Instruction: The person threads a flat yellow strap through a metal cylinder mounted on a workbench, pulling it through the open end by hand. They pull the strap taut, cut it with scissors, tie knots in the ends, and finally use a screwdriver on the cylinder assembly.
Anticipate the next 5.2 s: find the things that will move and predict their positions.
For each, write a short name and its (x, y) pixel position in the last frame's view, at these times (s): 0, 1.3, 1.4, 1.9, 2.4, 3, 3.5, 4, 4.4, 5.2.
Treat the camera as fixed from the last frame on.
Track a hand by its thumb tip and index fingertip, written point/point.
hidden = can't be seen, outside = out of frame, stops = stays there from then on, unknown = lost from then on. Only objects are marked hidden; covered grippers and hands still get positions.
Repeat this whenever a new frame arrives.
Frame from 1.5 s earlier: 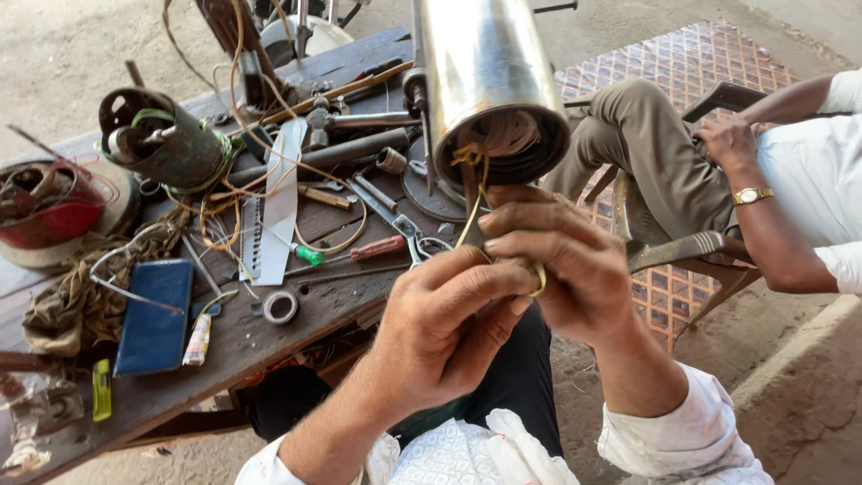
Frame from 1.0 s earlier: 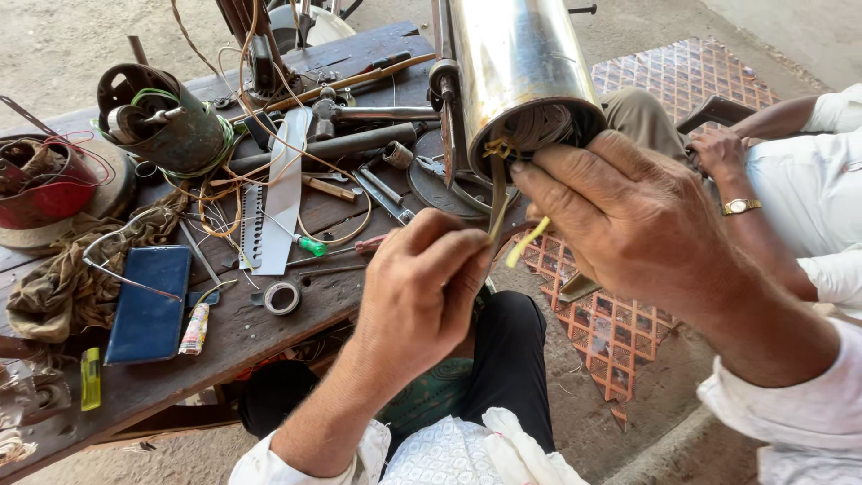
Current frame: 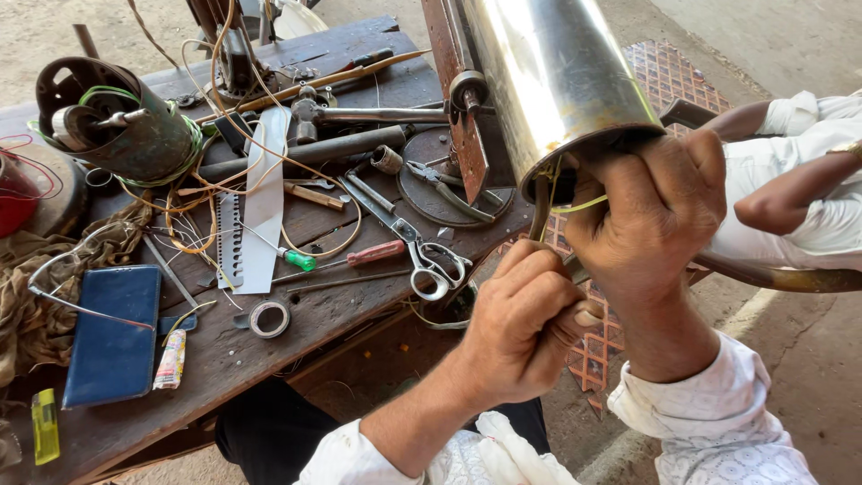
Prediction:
flat yellow strap: (576, 206) (550, 190) (573, 222) (546, 248) (531, 271) (510, 230) (609, 187) (583, 222) (598, 202) (597, 264)
shiny metal cylinder: (559, 74) (567, 89) stops
left hand: (601, 308)/(573, 308) (550, 311)/(558, 285) (538, 306)/(554, 278) (531, 266)/(557, 197) (515, 255)/(543, 198) (491, 229)/(494, 176) (439, 203)/(447, 143) (544, 248)/(557, 222) (577, 264)/(588, 256) (542, 264)/(563, 262)
right hand: (581, 162)/(588, 161) (582, 230)/(596, 216) (599, 232)/(617, 226) (560, 278)/(551, 245) (568, 238)/(562, 224) (527, 245)/(516, 248) (723, 196)/(707, 208) (712, 281)/(706, 285) (587, 227)/(590, 196) (633, 217)/(618, 216)

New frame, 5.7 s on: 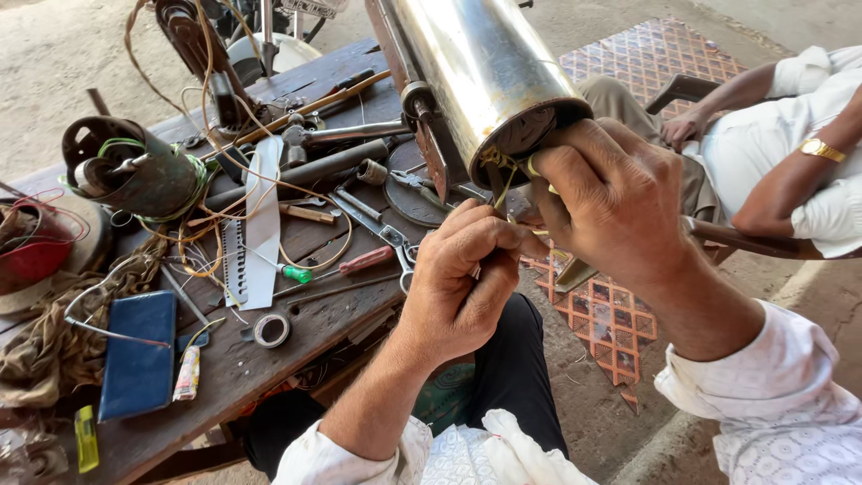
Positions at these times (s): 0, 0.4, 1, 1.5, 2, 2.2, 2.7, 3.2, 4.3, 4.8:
flat yellow strap: (509, 186) (510, 188) (493, 206) (517, 198) (538, 161) (541, 169) (547, 172) (531, 239) (500, 257) (500, 257)
shiny metal cylinder: (492, 74) (490, 76) (478, 57) (489, 59) (488, 68) (490, 72) (492, 74) (487, 83) stops
large metal scissors: (391, 236) (391, 236) (391, 236) (391, 236) (391, 236) (391, 236) (391, 236) (391, 236) (403, 241) (488, 300)
left hand: (495, 262)/(532, 253) (511, 257)/(532, 260) (470, 265)/(473, 240) (524, 286)/(511, 271) (499, 241)/(506, 265) (509, 255)/(516, 276) (511, 274)/(516, 297) (451, 300)/(457, 314) (358, 352)/(350, 345) (477, 148)/(445, 79)
right hand: (537, 174)/(542, 160) (543, 155)/(557, 152) (520, 156)/(540, 158) (520, 157)/(542, 154) (536, 161)/(556, 166) (539, 160)/(557, 169) (536, 161)/(559, 179) (535, 289)/(557, 277) (423, 275)/(433, 258) (477, 331)/(500, 326)

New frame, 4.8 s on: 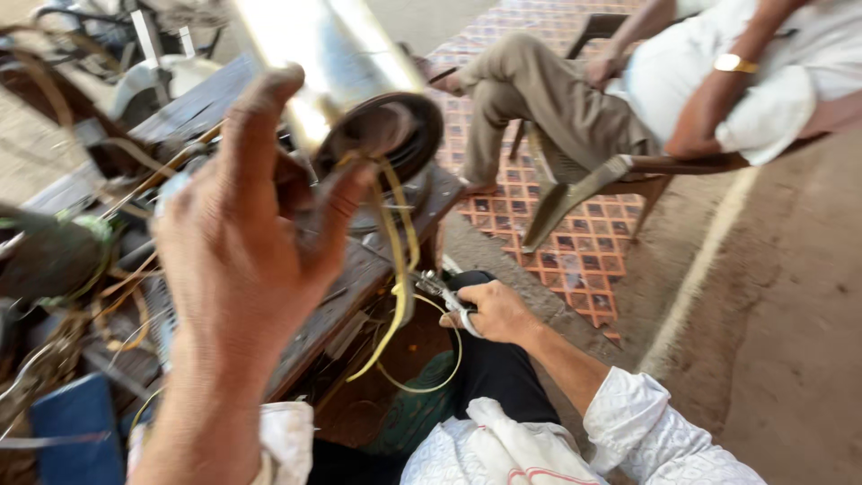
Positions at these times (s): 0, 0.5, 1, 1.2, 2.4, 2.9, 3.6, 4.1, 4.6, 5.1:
flat yellow strap: (401, 276) (401, 276) (401, 276) (401, 276) (273, 336) (268, 340) (267, 456) (296, 396) (292, 310) (311, 341)
shiny metal cylinder: (343, 81) (376, 118) (283, 129) (283, 129) (283, 129) (283, 129) (283, 129) (283, 129) (283, 129) (333, 91)
large metal scissors: (442, 294) (502, 246) (563, 216) (527, 248) (386, 332) (374, 334) (496, 272) (368, 257) (335, 240) (335, 240)
left hand: (357, 155)/(294, 88) (330, 174)/(275, 108) (343, 273)/(225, 223) (429, 263)/(304, 216) (245, 261)/(266, 276) (243, 272)/(262, 287) outside (253, 410)/(221, 375) (271, 243)/(158, 167) (302, 143)/(347, 77)
right hand: (444, 323)/(466, 311) (511, 294)/(503, 292) (549, 274)/(552, 270) (563, 323)/(527, 310) (472, 380)/(418, 403) (451, 385)/(412, 412) (511, 317)/(529, 303) (370, 266)/(382, 252) (439, 292)/(403, 291) (431, 300)/(428, 280)

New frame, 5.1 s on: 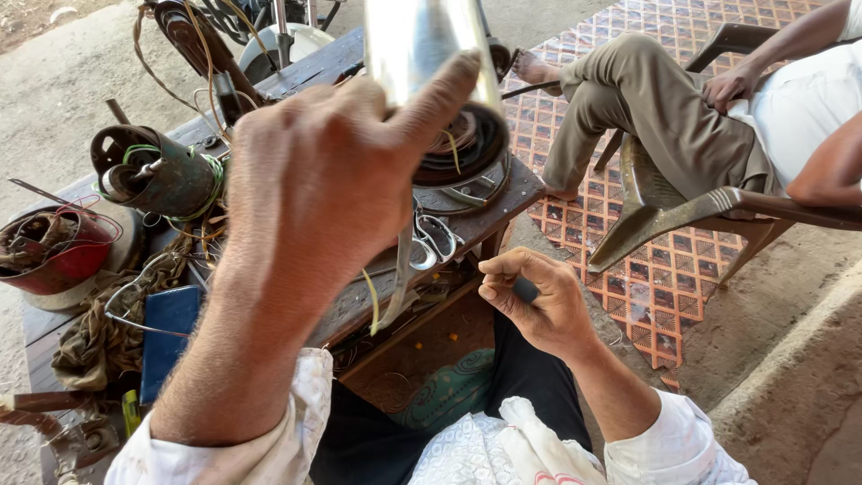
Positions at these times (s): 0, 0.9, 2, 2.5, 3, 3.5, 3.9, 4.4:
flat yellow strap: (372, 296) hidden (294, 338) (346, 398) (372, 351) (357, 349) (334, 330) (451, 206)
shiny metal cylinder: (438, 74) (439, 63) (440, 104) (440, 104) (440, 104) (440, 104) (440, 104) (471, 95)
green-handled screwdriver: (299, 264) (299, 264) (299, 264) (298, 266) (326, 265) (509, 248) (587, 263) (658, 231)
left hand: (399, 119)/(454, 63) (442, 173)/(432, 50) (219, 385)/(245, 371) (360, 399)/(401, 389) (388, 385)/(404, 361) (354, 361)/(339, 330) (364, 245)/(304, 173) (424, 161)/(440, 50)
right hand: (484, 291)/(486, 272) (467, 118)/(513, 33) (459, 289)/(462, 281) (322, 276)/(319, 252) (328, 270)/(326, 256) (527, 269)/(534, 235) (618, 291)/(641, 253) (688, 258)/(750, 188)

